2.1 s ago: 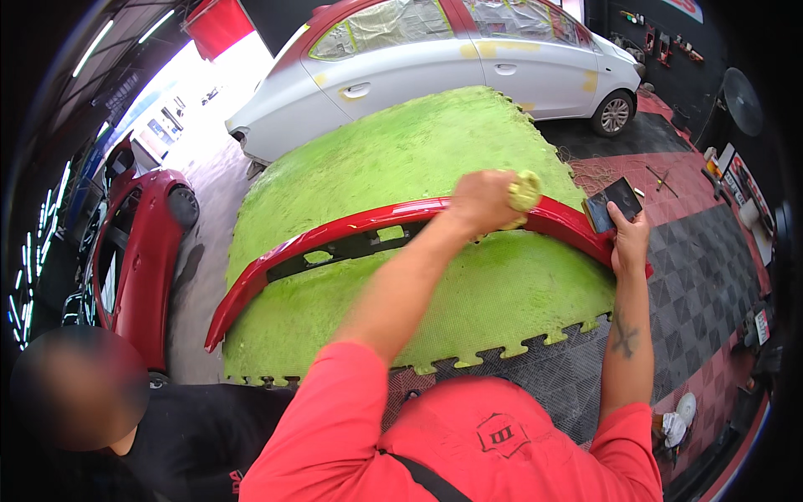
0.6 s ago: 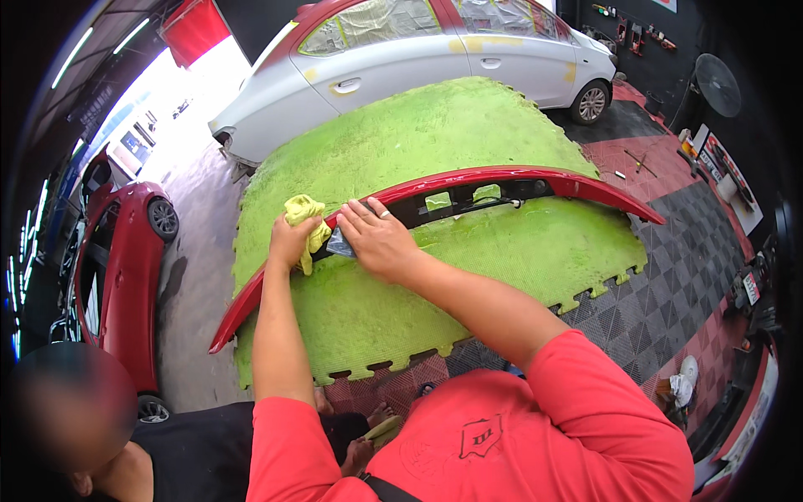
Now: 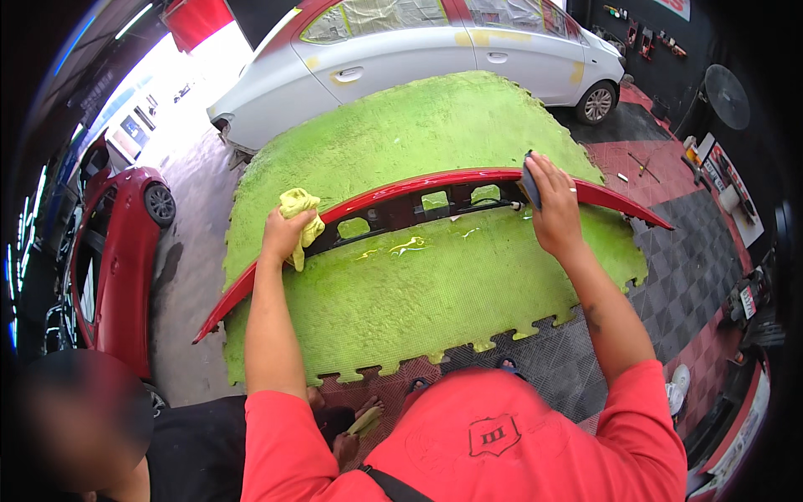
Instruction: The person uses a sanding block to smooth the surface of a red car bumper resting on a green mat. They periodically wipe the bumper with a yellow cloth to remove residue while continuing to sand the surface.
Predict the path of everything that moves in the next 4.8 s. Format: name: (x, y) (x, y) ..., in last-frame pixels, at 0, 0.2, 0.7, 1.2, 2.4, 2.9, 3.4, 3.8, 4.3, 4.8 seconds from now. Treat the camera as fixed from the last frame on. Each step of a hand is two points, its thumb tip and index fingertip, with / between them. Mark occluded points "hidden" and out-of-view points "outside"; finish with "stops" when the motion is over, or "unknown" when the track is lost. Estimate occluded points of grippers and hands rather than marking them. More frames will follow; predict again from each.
red car bumper: (432, 188) (431, 191) (433, 188) (425, 192) (424, 191) (421, 191) (435, 190) (420, 193) stops
dark sanding block: (532, 186) (473, 196) (358, 228) (545, 195) (519, 193) (312, 237) (437, 200) (532, 195) (588, 206) (481, 195)
right hand: (539, 197)/(530, 157) (488, 204)/(475, 170) (373, 226)/(353, 201) (551, 205)/(540, 174) (521, 203)/(520, 172) (327, 248)/(317, 219) (439, 217)/(436, 179) (531, 210)/(534, 178) (598, 218)/(596, 187) (493, 203)/(488, 172)

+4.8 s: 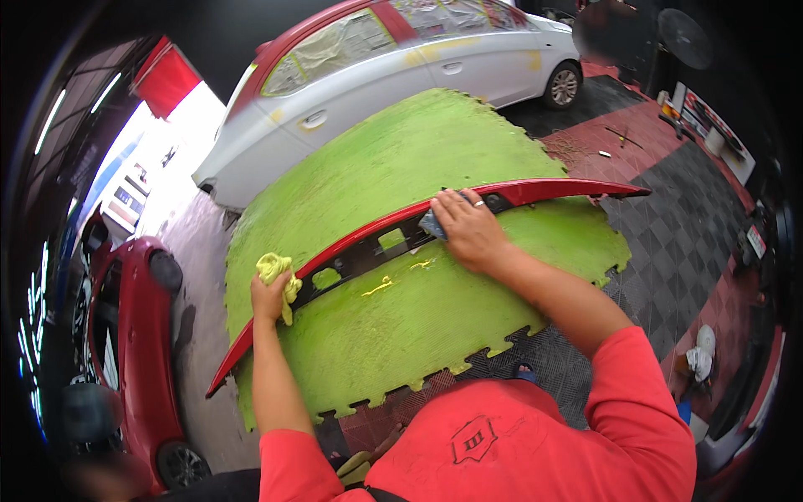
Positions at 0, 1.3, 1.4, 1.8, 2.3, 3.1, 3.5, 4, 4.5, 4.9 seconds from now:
red car bumper: (385, 228) (377, 232) (384, 229) (381, 232) (392, 224) (392, 226) (436, 209) (420, 222) (448, 210) (430, 223)
yellow cloth: (277, 274) (286, 270) (289, 265) (283, 272) (279, 274) (276, 281) (332, 238) (587, 191) (339, 233) (340, 244)
dark sanding block: (435, 222) (353, 259) (322, 278) (386, 244) (460, 213) (451, 227) (614, 187) (617, 211) (606, 218) (577, 225)
left hand: (287, 272)/(281, 268) (294, 267)/(284, 264) (295, 266)/(285, 264) (288, 271)/(279, 269) (281, 272)/(276, 267) (283, 281)/(276, 275) (349, 240)/(332, 241) (582, 202)/(573, 188) (355, 228)/(345, 232) (358, 237)/(343, 239)
right hand: (449, 227)/(438, 197) (368, 263)/(348, 234) (335, 282)/(317, 255) (402, 248)/(379, 219) (463, 224)/(456, 188) (451, 240)/(444, 202) (615, 187)/(614, 180) (616, 214)/(618, 198) (605, 229)/(609, 207) (583, 231)/(580, 201)

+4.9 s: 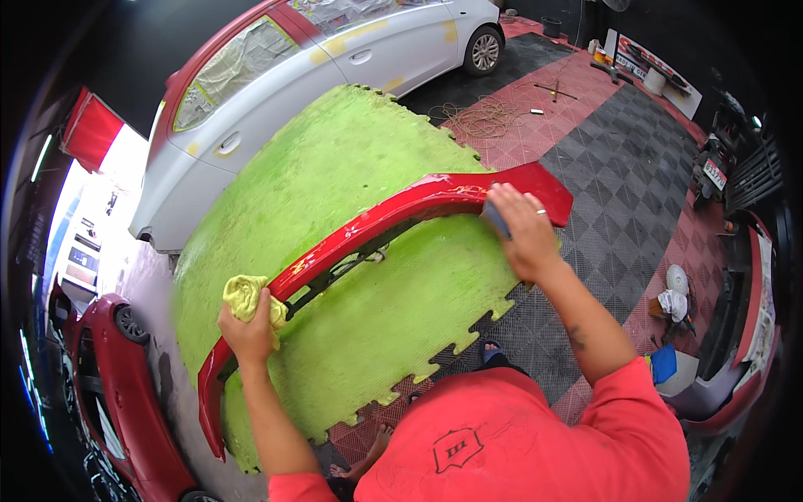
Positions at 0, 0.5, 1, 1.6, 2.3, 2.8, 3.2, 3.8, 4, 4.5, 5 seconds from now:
red car bumper: (334, 252) (338, 242) (342, 238) (327, 248) (327, 244) (321, 252) stops
yellow cloth: (250, 299) (252, 292) (248, 293) (237, 299) (229, 304) (232, 311) stops
dark sanding block: (498, 217) (442, 211) (479, 209) (547, 238) (560, 240) (541, 186) (578, 225) (545, 233) (557, 222) (553, 236) (563, 227)
left hand: (264, 288)/(253, 291) (264, 283)/(252, 284) (259, 284)/(248, 284) (247, 292)/(239, 288) (239, 293)/(230, 291) (240, 300)/(230, 298) stops
right hand: (506, 222)/(497, 190) (441, 218)/(446, 187) (478, 215)/(486, 186) (541, 249)/(542, 216) (556, 248)/(559, 214) (539, 191)/(534, 175) (574, 230)/(566, 207) (540, 241)/(537, 208) (551, 228)/(547, 199) (548, 244)/(545, 211) (560, 233)/(562, 205)

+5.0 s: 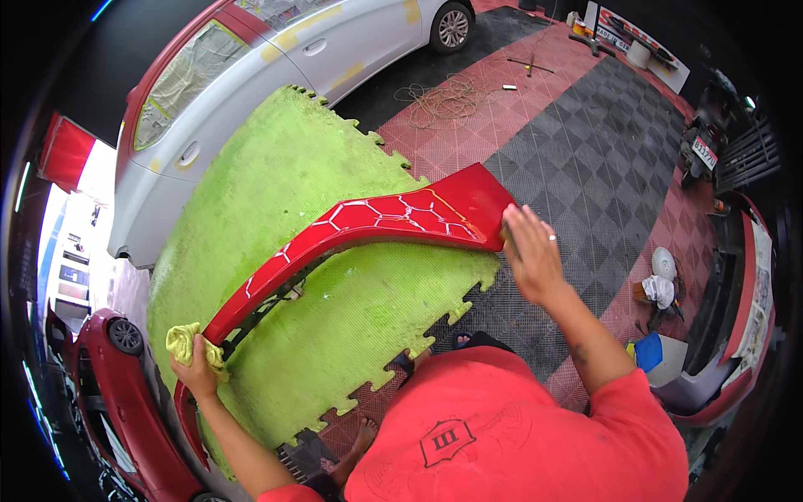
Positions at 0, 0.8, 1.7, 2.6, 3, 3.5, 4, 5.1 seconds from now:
dark sanding block: (512, 238) (435, 239) (407, 245) (454, 234) (367, 244) (481, 195) (391, 215) (340, 233)
right hand: (508, 245)/(511, 212) (432, 250)/(437, 212) (406, 263)/(405, 221) (440, 243)/(435, 207) (360, 259)/(366, 215) (476, 207)/(469, 180) (398, 240)/(378, 201) (363, 252)/(321, 223)

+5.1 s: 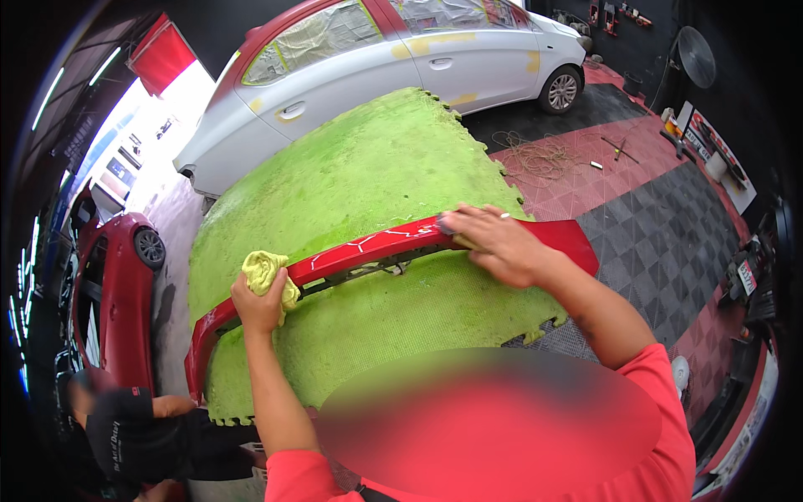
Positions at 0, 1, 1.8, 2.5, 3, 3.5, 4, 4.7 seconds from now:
red car bumper: (351, 259) (345, 251) (307, 265) (342, 251) (353, 252) (350, 253) (354, 252) (344, 253)
yellow cloth: (267, 274) (361, 228) (516, 213) (363, 220) (268, 258) (271, 258) stops
dark sanding block: (459, 233) (575, 232) (582, 223) (578, 234) (483, 248) (494, 233) (426, 247) (456, 216)
left hand: (283, 269)/(269, 271) (370, 234)/(362, 213) (513, 258)/(524, 210) (374, 226)/(364, 213) (282, 258)/(266, 247) (285, 258)/(268, 246) stops
right hand: (473, 257)/(446, 218) (593, 227)/(584, 215) (584, 228)/(586, 220) (576, 235)/(584, 217) (502, 254)/(475, 220) (500, 246)/(497, 212) (435, 262)/(429, 222) (469, 231)/(466, 209)

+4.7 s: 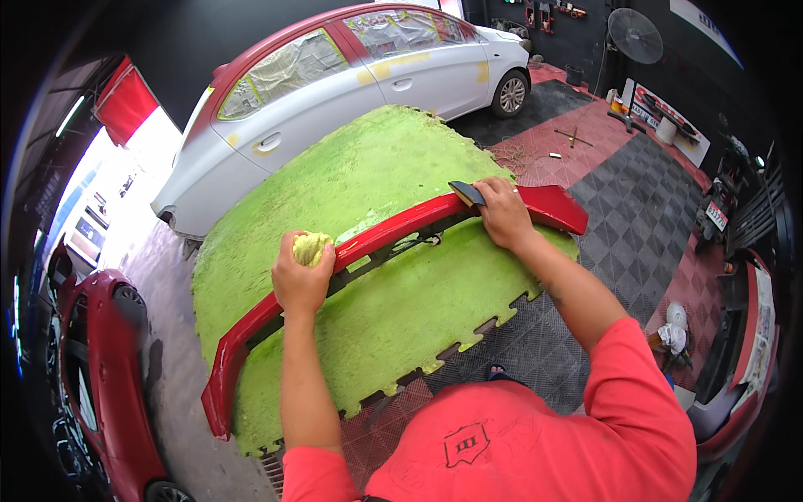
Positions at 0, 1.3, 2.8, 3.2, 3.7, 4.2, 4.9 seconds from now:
yellow cloth: (310, 248) (302, 252) (298, 255) (302, 251) (302, 252) (289, 258) (278, 266)
dark sanding block: (468, 193) (436, 208) (457, 208) (421, 221) (498, 199) (529, 206) (550, 199)
left hand: (326, 246)/(305, 239) (319, 249)/(299, 241) (312, 250)/(294, 242) (319, 248)/(298, 240) (317, 249)/(299, 241) (302, 256)/(286, 244) (288, 260)/(273, 252)
right hand: (481, 203)/(476, 185) (456, 211)/(448, 203) (478, 212)/(475, 202) (441, 225)/(436, 215) (511, 206)/(505, 193) (536, 211)/(528, 195) (560, 207)/(550, 194)

